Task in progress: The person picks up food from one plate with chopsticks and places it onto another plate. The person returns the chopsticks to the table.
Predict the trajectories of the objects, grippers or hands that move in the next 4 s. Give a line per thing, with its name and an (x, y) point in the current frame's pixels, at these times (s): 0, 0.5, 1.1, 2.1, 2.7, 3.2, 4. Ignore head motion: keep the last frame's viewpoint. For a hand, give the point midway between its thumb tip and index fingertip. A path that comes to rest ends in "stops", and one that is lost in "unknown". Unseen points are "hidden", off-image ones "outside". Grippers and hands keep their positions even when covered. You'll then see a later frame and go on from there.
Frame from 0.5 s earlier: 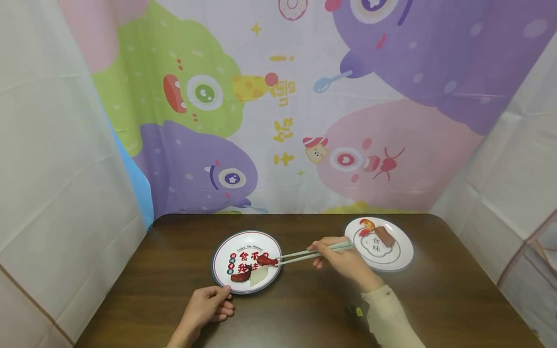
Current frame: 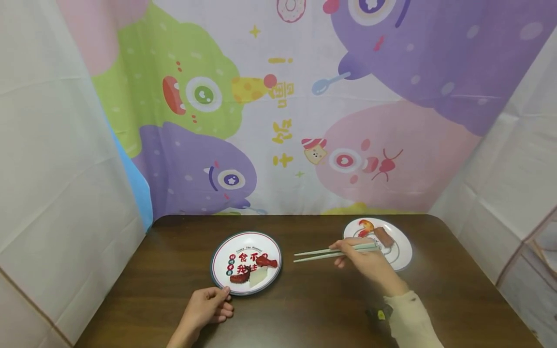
pale green chopsticks: (336, 252) (382, 247) (417, 248) (415, 246) stops
right hand: (329, 242) (369, 237) (402, 237) (404, 238) (401, 239) (398, 239) (406, 233)

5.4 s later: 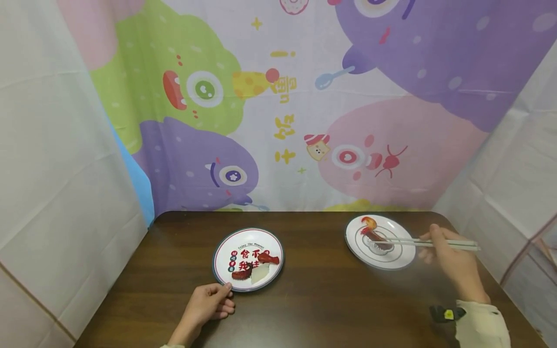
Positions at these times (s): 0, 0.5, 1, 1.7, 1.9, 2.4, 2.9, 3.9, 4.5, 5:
pale green chopsticks: (426, 244) (424, 243) (419, 241) (410, 239) (409, 239) (405, 240) (401, 240) (395, 239) (393, 239) (391, 241)
brown rectangular piece of meat: (379, 240) (375, 240) (370, 238) (360, 238) (359, 237) (357, 238) (354, 240) (347, 240) stops
right hand: (416, 230) (415, 230) (410, 228) (400, 227) (399, 227) (396, 226) (392, 227) (385, 227) stops

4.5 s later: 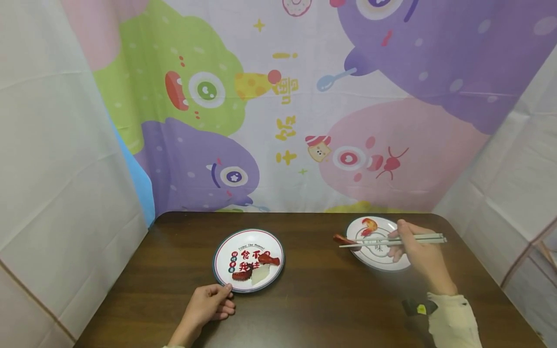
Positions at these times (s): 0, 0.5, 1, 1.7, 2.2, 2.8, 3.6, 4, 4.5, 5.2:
pale green chopsticks: (393, 241) (392, 243) (390, 243) (385, 243) (379, 243) (376, 242) (371, 240) (368, 239) (362, 238) (355, 237)
brown rectangular piece of meat: (346, 242) (345, 243) (342, 243) (338, 244) (333, 246) (330, 245) (325, 244) (323, 241) (318, 242) (311, 242)
right hand: (384, 228) (383, 229) (381, 229) (375, 229) (369, 230) (366, 229) (362, 226) (360, 225) (356, 225) (348, 224)

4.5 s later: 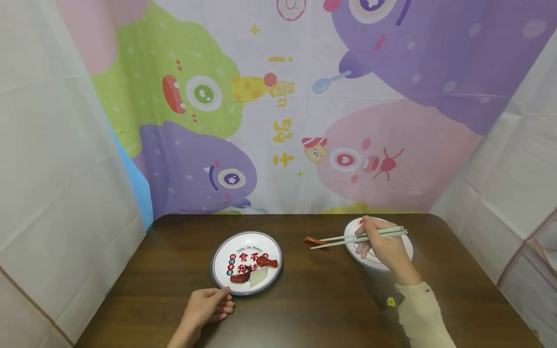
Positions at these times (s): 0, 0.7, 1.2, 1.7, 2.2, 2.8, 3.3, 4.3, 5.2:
pale green chopsticks: (359, 238) (352, 237) (347, 237) (343, 237) (338, 239) (334, 240) (330, 241) (325, 242) (319, 243)
brown rectangular piece of meat: (316, 243) (308, 243) (304, 243) (302, 244) (298, 247) (295, 248) (292, 248) (287, 250) (281, 251)
right hand: (353, 225) (345, 224) (342, 224) (338, 224) (332, 225) (328, 225) (325, 227) (319, 229) (313, 231)

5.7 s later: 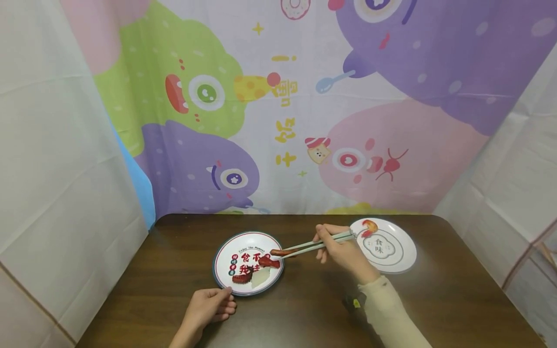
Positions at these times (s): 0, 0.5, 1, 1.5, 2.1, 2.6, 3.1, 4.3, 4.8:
pale green chopsticks: (317, 245) (314, 245) (310, 246) (305, 247) (300, 247) (298, 245) (296, 248) (314, 246) (337, 245)
brown rectangular piece of meat: (280, 252) (279, 254) (276, 253) (274, 252) (272, 250) (266, 247) (265, 249) stops
right hand: (311, 233) (306, 234) (302, 235) (298, 237) (293, 240) (289, 242) (289, 243) (307, 237) (328, 234)

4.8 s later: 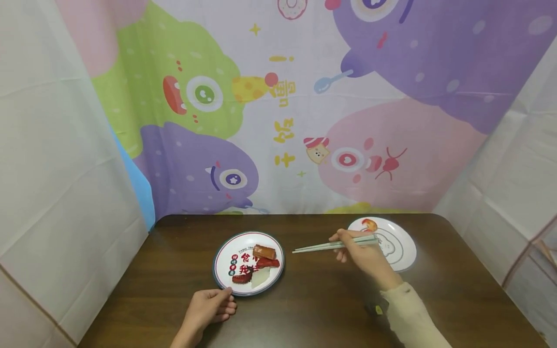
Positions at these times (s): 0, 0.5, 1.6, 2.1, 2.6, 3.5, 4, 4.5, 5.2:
pale green chopsticks: (336, 245) (359, 243) (407, 238) (407, 236) (401, 234) (394, 234) (393, 235) (399, 234) (408, 240)
orange shrimp: (370, 225) (370, 225) (370, 225) (370, 225) (369, 226) (363, 231) (360, 233) (362, 232) (362, 239)
right hand: (327, 234) (350, 232) (390, 226) (393, 226) (386, 224) (378, 223) (380, 222) (389, 221) (399, 225)

